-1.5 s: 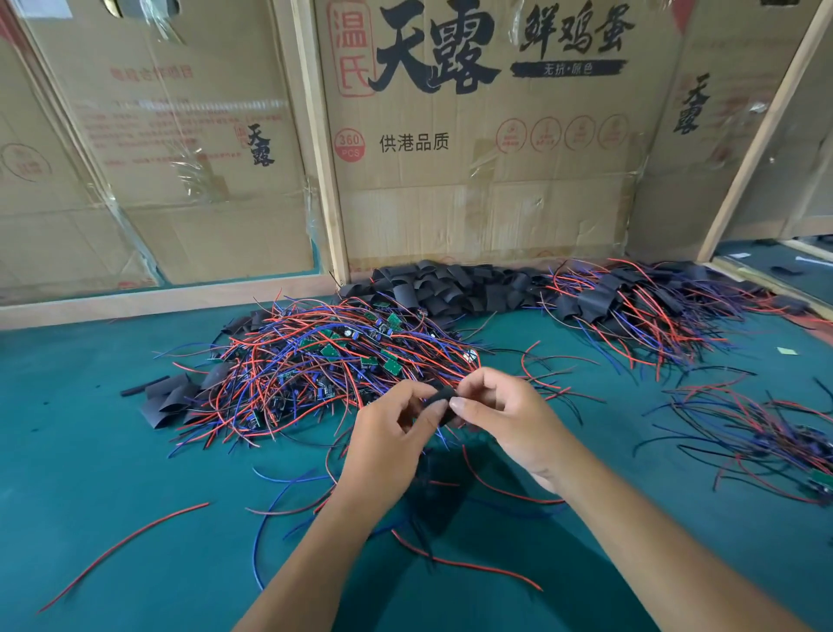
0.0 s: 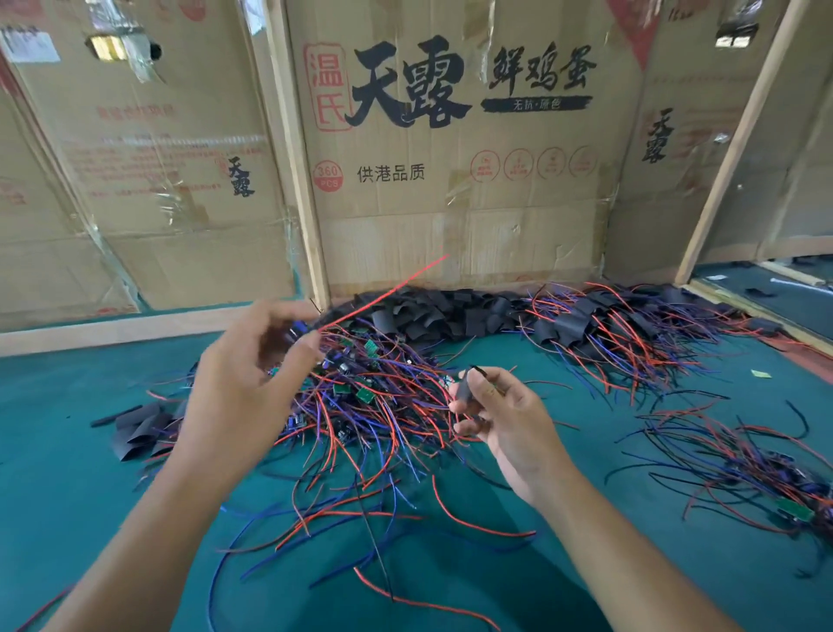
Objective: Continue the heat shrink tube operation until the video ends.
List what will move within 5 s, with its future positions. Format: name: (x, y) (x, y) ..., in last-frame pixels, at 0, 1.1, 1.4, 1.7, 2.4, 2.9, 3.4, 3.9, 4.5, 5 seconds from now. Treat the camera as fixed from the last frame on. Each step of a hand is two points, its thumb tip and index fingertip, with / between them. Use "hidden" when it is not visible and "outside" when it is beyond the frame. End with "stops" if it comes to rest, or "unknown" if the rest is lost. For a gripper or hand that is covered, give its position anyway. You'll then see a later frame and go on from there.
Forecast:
black heat shrink tube: (466, 388) (415, 431) (370, 496) (383, 494) (374, 498) (361, 506) (325, 549) (311, 560) (309, 558) (318, 533)
small circuit board with wires: (299, 332) (263, 404) (250, 408) (237, 409) (233, 409) (234, 401) (234, 401) (239, 402) (230, 410) (236, 414)
left hand: (321, 336)/(320, 321) (269, 371)/(269, 365) (251, 372)/(261, 362) (239, 371)/(248, 364) (236, 371)/(247, 364) (239, 371)/(250, 363) (232, 369)/(245, 360) (233, 372)/(249, 365) (216, 385)/(228, 383) (210, 380)/(228, 380)
right hand: (469, 375)/(462, 387) (403, 451)/(409, 437) (365, 522)/(365, 501) (375, 522)/(376, 498) (368, 527)/(368, 493) (352, 538)/(354, 500) (307, 587)/(321, 548) (286, 601)/(304, 561) (279, 603)/(299, 563) (295, 559)/(317, 541)

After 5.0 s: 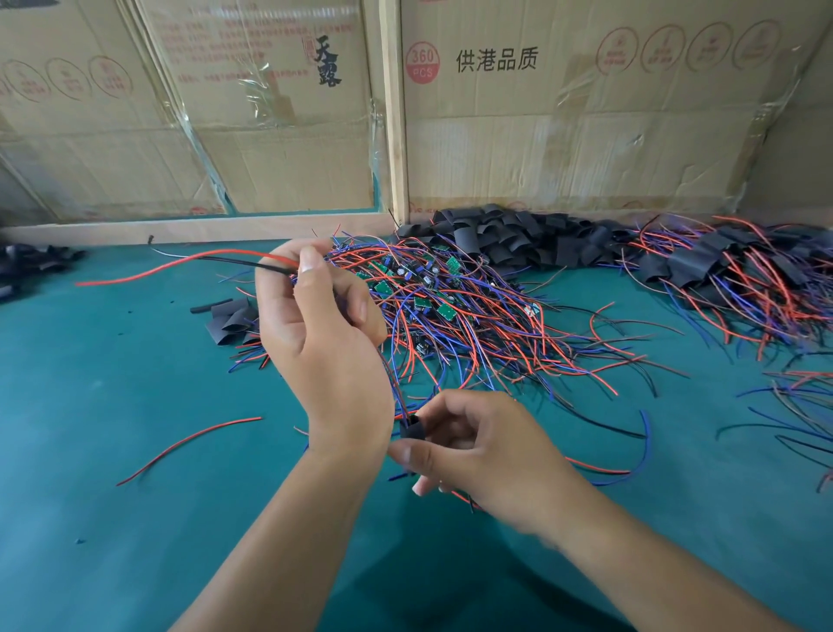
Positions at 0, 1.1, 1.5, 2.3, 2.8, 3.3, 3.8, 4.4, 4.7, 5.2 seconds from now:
black heat shrink tube: (411, 430) (453, 412) (451, 424) (499, 424) (532, 405) (531, 365) (531, 368) (500, 394) (493, 390) (494, 380)
small circuit board with wires: (336, 298) (347, 300) (339, 307) (412, 389) (403, 406) (412, 400) (413, 398) (390, 403) (390, 404) (457, 378)
left hand: (311, 259)/(330, 260) (331, 262)/(354, 266) (346, 281)/(351, 275) (470, 321)/(487, 347) (506, 370)/(495, 393) (486, 349)/(477, 376) (497, 360)/(491, 381) (402, 391)/(396, 380) (404, 408)/(396, 392) (469, 370)/(461, 373)
right hand: (390, 449)/(408, 438) (434, 421)/(457, 423) (443, 417)/(430, 412) (489, 450)/(483, 424) (528, 425)/(519, 403) (508, 385)/(526, 362) (508, 383)/(518, 368) (480, 409)/(483, 386) (473, 398)/(474, 366) (471, 398)/(487, 377)

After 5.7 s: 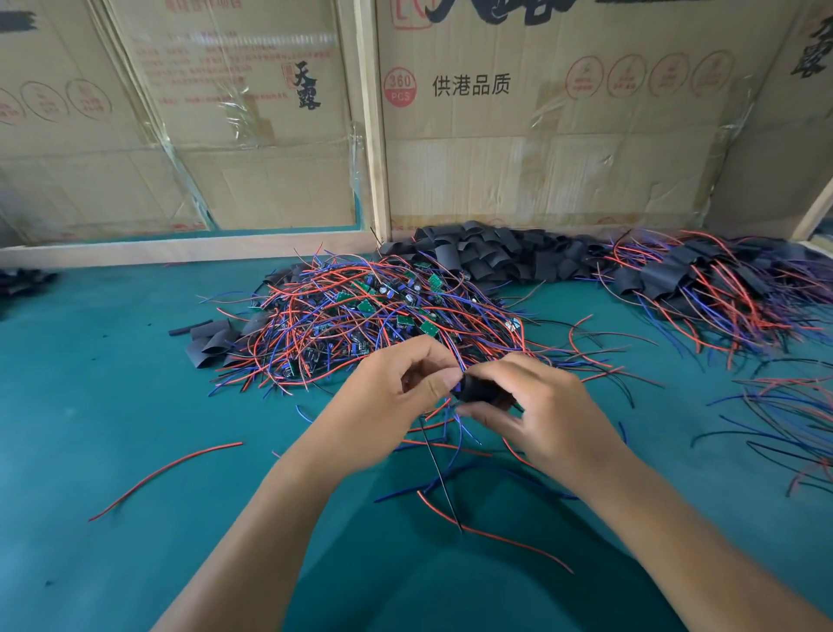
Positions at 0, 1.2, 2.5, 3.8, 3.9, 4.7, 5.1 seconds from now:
black heat shrink tube: (479, 390) (467, 403) (647, 237) hidden hidden hidden hidden
small circuit board with wires: (454, 388) (453, 400) (647, 239) hidden hidden hidden hidden
black heat shrink tube: hidden hidden hidden (447, 244) (460, 234) (488, 384) (506, 367)
small circuit board with wires: hidden hidden hidden hidden hidden (339, 342) (378, 363)
left hand: (456, 376)/(456, 385) (453, 410)/(439, 385) (402, 346)/(420, 340) (412, 355)/(401, 373) (413, 356)/(404, 373) (367, 328)/(353, 349) (399, 348)/(380, 376)
right hand: (458, 408)/(465, 380) (457, 419)/(454, 382) (646, 236)/(651, 240) (449, 254)/(458, 264) (461, 236)/(470, 256) (466, 401)/(474, 365) (484, 381)/(493, 358)

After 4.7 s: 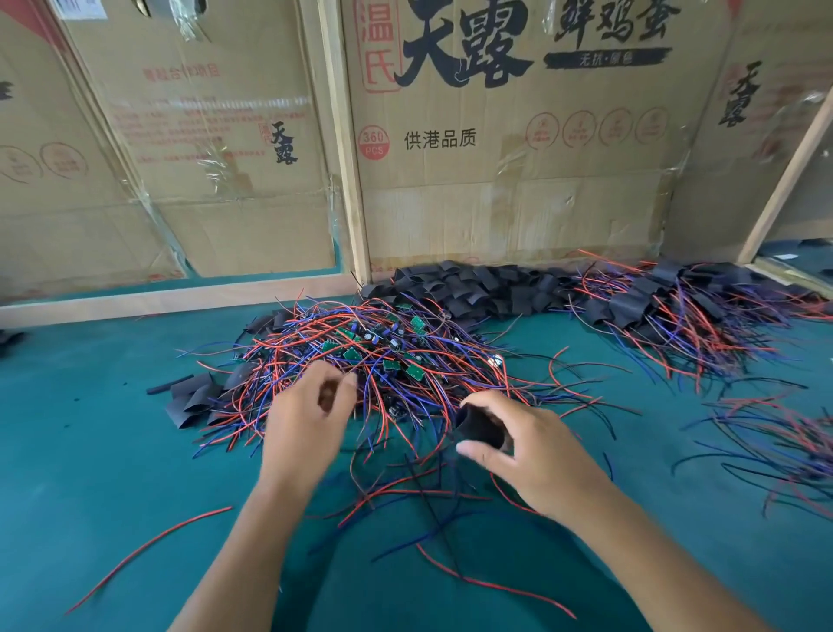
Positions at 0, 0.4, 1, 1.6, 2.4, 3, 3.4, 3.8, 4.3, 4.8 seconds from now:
black heat shrink tube: (478, 427) (493, 409) (497, 397) (483, 386) (502, 381) (551, 369) (517, 394) (487, 433) (474, 451) (476, 446)
small circuit board with wires: (328, 395) (367, 412) (380, 414) (380, 411) (416, 451) (376, 458) (379, 461) (386, 489) (405, 496) (441, 446)
left hand: (356, 378)/(342, 401) (388, 395)/(370, 425) (412, 406)/(389, 410) (395, 398)/(385, 401) (452, 446)/(436, 433) (431, 404)/(425, 440) (437, 408)/(423, 445) (463, 438)/(453, 461) (418, 504)/(390, 496) (452, 452)/(444, 443)
right hand: (458, 447)/(462, 409) (474, 425)/(481, 401) (481, 411)/(485, 393) (474, 406)/(467, 377) (500, 388)/(484, 373) (532, 388)/(537, 367) (499, 416)/(503, 390) (474, 451)/(469, 422) (461, 468)/(453, 431) (459, 462)/(455, 432)

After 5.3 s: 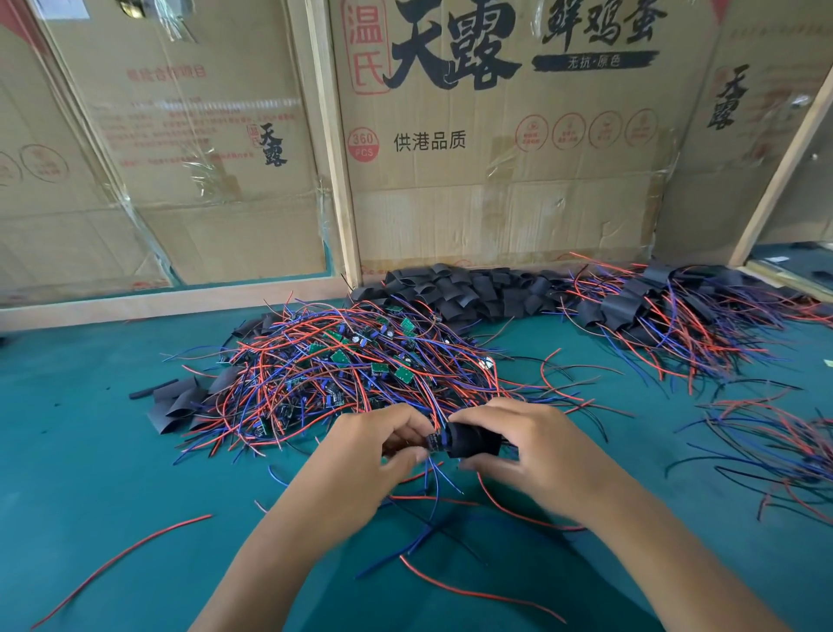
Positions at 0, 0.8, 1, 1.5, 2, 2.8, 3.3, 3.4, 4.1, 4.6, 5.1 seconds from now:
black heat shrink tube: (472, 440) (461, 450) (458, 452) (457, 447) (553, 343) hidden hidden hidden hidden hidden hidden
small circuit board with wires: (437, 442) (440, 447) (444, 451) (450, 447) (550, 343) hidden hidden hidden hidden hidden hidden
black heat shrink tube: hidden hidden hidden hidden hidden hidden hidden (526, 300) (432, 415) (441, 408) (478, 395)
left hand: (420, 453)/(433, 444) (430, 451)/(427, 437) (428, 455)/(425, 439) (432, 447)/(424, 435) (389, 408)/(387, 410) (404, 416)/(399, 418) (399, 415)/(396, 418) (399, 416)/(397, 418) (438, 448)/(414, 383) (439, 433)/(429, 431) (432, 407)/(416, 395)
right hand: (458, 461)/(447, 420) (447, 471)/(434, 420) (441, 474)/(429, 423) (455, 461)/(445, 441) (543, 354)/(548, 346) (601, 289)/(600, 295) (527, 320)/(529, 325) (528, 315)/(531, 319) (429, 443)/(421, 410) (439, 432)/(437, 407) (469, 413)/(466, 391)

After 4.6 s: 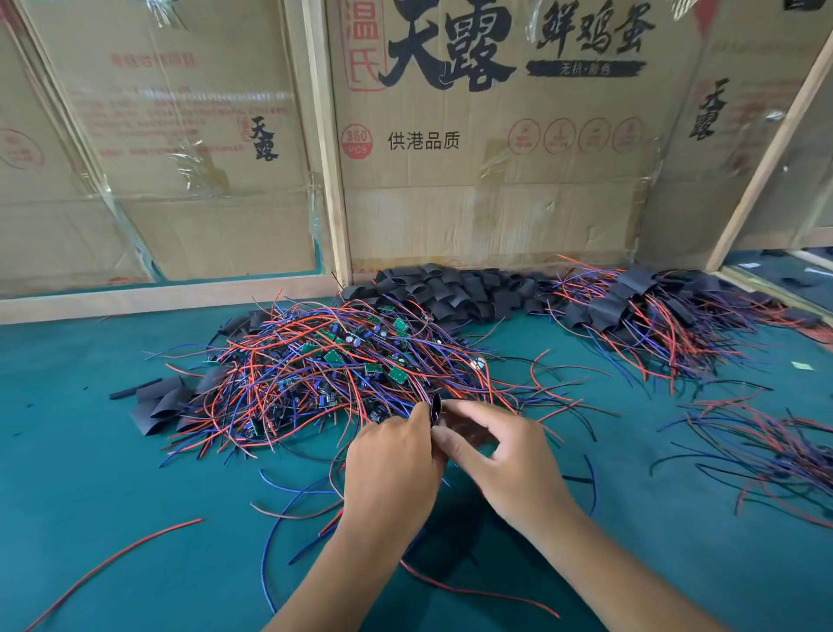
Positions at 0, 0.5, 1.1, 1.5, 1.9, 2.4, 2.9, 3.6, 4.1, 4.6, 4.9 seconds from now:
black heat shrink tube: (436, 409) (473, 396) (492, 395) (499, 386) (471, 415) (483, 395) (476, 412) (513, 378) (493, 391) stops
small circuit board with wires: hidden hidden (376, 331) (386, 315) (374, 373) (408, 435) (427, 458) (383, 436) (366, 429) (370, 426) (373, 431)
left hand: (434, 433)/(424, 431) (428, 408)/(411, 396) (381, 333)/(362, 338) (401, 317)/(383, 307) (387, 376)/(387, 376) (423, 443)/(428, 441) (461, 458)/(457, 419) (418, 413)/(402, 446) (404, 403)/(404, 425) (406, 403)/(406, 421) (412, 406)/(410, 426)
right hand: (435, 433)/(433, 408) (465, 414)/(462, 392) (482, 407)/(477, 391) (492, 397)/(486, 381) (464, 430)/(453, 412) (491, 386)/(464, 384) (473, 395)/(450, 405) (513, 373)/(499, 369) (483, 407)/(480, 377) stops

